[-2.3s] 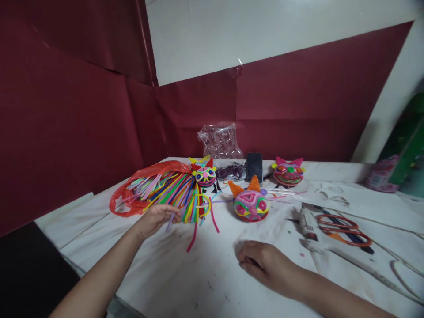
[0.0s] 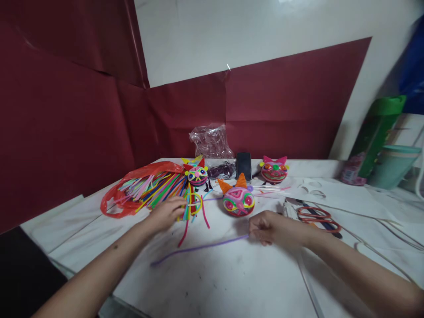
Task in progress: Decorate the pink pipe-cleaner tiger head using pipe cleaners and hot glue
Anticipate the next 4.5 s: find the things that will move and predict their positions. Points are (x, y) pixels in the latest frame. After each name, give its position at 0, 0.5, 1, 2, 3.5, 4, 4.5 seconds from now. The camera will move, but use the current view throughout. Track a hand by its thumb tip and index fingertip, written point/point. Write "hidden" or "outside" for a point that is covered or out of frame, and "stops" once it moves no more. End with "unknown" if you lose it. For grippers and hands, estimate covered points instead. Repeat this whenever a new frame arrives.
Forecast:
purple pipe cleaner: (199, 247) (195, 252) (194, 234) (187, 237) (235, 223) stops
left hand: (185, 210)/(189, 206) (186, 209)/(190, 200) (233, 229)/(239, 221) (237, 222)/(235, 225) (233, 225)/(230, 230) stops
right hand: (252, 237)/(260, 242) (250, 244)/(255, 250) (242, 229)/(246, 237) (238, 215)/(241, 221) (238, 225)/(238, 230) (238, 221)/(240, 228) (236, 223)/(237, 226)

